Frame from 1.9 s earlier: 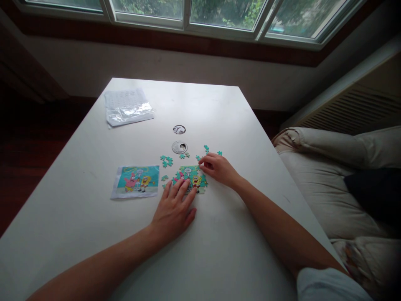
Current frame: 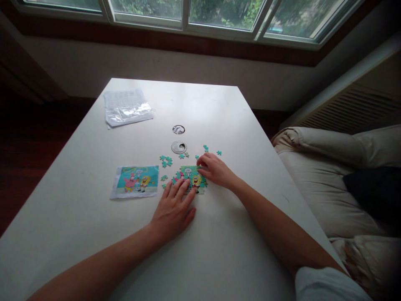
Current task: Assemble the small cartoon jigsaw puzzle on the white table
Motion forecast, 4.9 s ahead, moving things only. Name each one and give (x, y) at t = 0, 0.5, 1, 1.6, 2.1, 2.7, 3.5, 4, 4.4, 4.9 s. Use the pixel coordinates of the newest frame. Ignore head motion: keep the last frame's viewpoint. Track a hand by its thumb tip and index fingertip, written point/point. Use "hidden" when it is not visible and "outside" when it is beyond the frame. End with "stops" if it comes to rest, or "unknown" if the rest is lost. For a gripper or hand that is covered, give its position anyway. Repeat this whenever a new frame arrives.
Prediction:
partly assembled cartoon jigsaw puzzle: (189, 180) (191, 181) (193, 184) (199, 190) stops
small turquoise jigsaw piece: (199, 166) (198, 166) (195, 169) (187, 174) stops
left hand: (194, 208)/(197, 190) (193, 208)/(197, 192) (189, 199)/(193, 190) (193, 206)/(198, 195) stops
right hand: (200, 170)/(199, 167) (201, 167)/(197, 166) (197, 169)/(193, 168) (189, 172)/(186, 175) (189, 169)/(184, 174) (192, 171)/(184, 177) (189, 176)/(186, 174) stops

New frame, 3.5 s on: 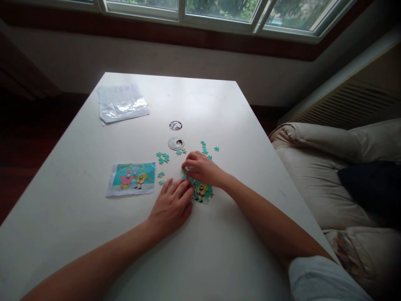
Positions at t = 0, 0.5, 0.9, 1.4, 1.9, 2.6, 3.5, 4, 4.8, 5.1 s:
small turquoise jigsaw piece: (185, 171) (183, 171) (184, 172) (184, 171) (184, 171) (188, 167) (188, 169) (185, 170) (185, 166) (191, 159)
right hand: (186, 172)/(183, 170) (187, 172)/(183, 172) (186, 170)/(184, 171) (187, 169)/(184, 170) (186, 169)/(183, 171) (191, 168)/(189, 168) (190, 172)/(188, 171) (187, 171)/(188, 170) (188, 165)/(184, 167) (192, 161)/(190, 159)

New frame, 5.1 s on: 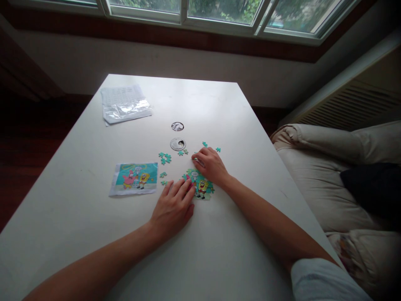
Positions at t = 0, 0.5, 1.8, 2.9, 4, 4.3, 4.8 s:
partly assembled cartoon jigsaw puzzle: (198, 184) (193, 180) (189, 178) stops
right hand: (194, 161)/(192, 160) (196, 160)/(194, 159) (198, 159)/(196, 158) (196, 160)/(194, 159) (196, 160)/(193, 160) (197, 160)/(195, 156) (203, 156)/(199, 156)

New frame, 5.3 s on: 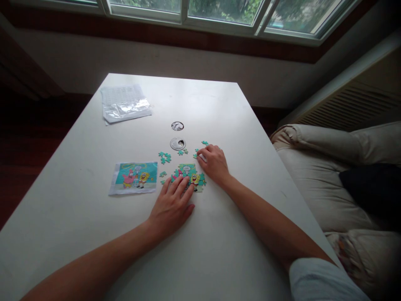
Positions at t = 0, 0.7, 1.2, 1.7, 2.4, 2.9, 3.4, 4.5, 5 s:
small turquoise jigsaw piece: (195, 156) (195, 156) (195, 156) (195, 156) (195, 156) (195, 156) (197, 158) (185, 170) (180, 172)
left hand: (193, 203)/(195, 187) (193, 204)/(195, 187) (193, 207)/(196, 189) (202, 227)/(207, 218) (202, 227)/(207, 217) (202, 227)/(207, 216) (202, 227)/(207, 217) (177, 178)/(177, 172) (175, 175)/(175, 173)
right hand: (199, 157)/(198, 156) (198, 159)/(198, 157) (200, 162)/(201, 160) (205, 157)/(198, 156) (199, 158)/(199, 156) (199, 158)/(197, 154) (198, 159)/(198, 158) (187, 173)/(189, 170) (192, 166)/(192, 166)

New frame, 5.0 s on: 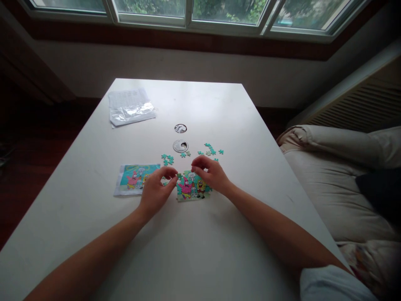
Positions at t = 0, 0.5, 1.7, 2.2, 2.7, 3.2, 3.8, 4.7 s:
left hand: (176, 178)/(177, 176) (178, 170)/(179, 169) (180, 173)/(182, 173) (180, 172)/(180, 173) (178, 172)/(181, 172) (178, 170)/(181, 171) (179, 169)/(183, 171) (180, 175)/(186, 173)
right hand: (193, 169)/(194, 168) (197, 165)/(196, 167) (190, 179)/(188, 172) unknown

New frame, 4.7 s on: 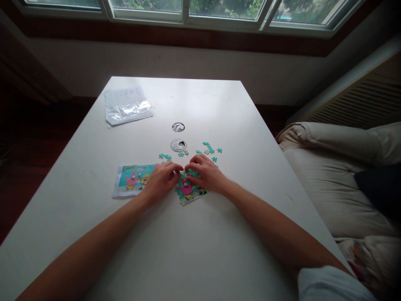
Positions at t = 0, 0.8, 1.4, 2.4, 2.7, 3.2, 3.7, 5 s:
left hand: (178, 174)/(183, 173) (173, 176)/(179, 172) (174, 173)/(175, 174) (176, 177)/(176, 175) (175, 177)/(177, 175) (175, 177)/(177, 177) (177, 177)/(176, 177) (173, 173)/(175, 172)

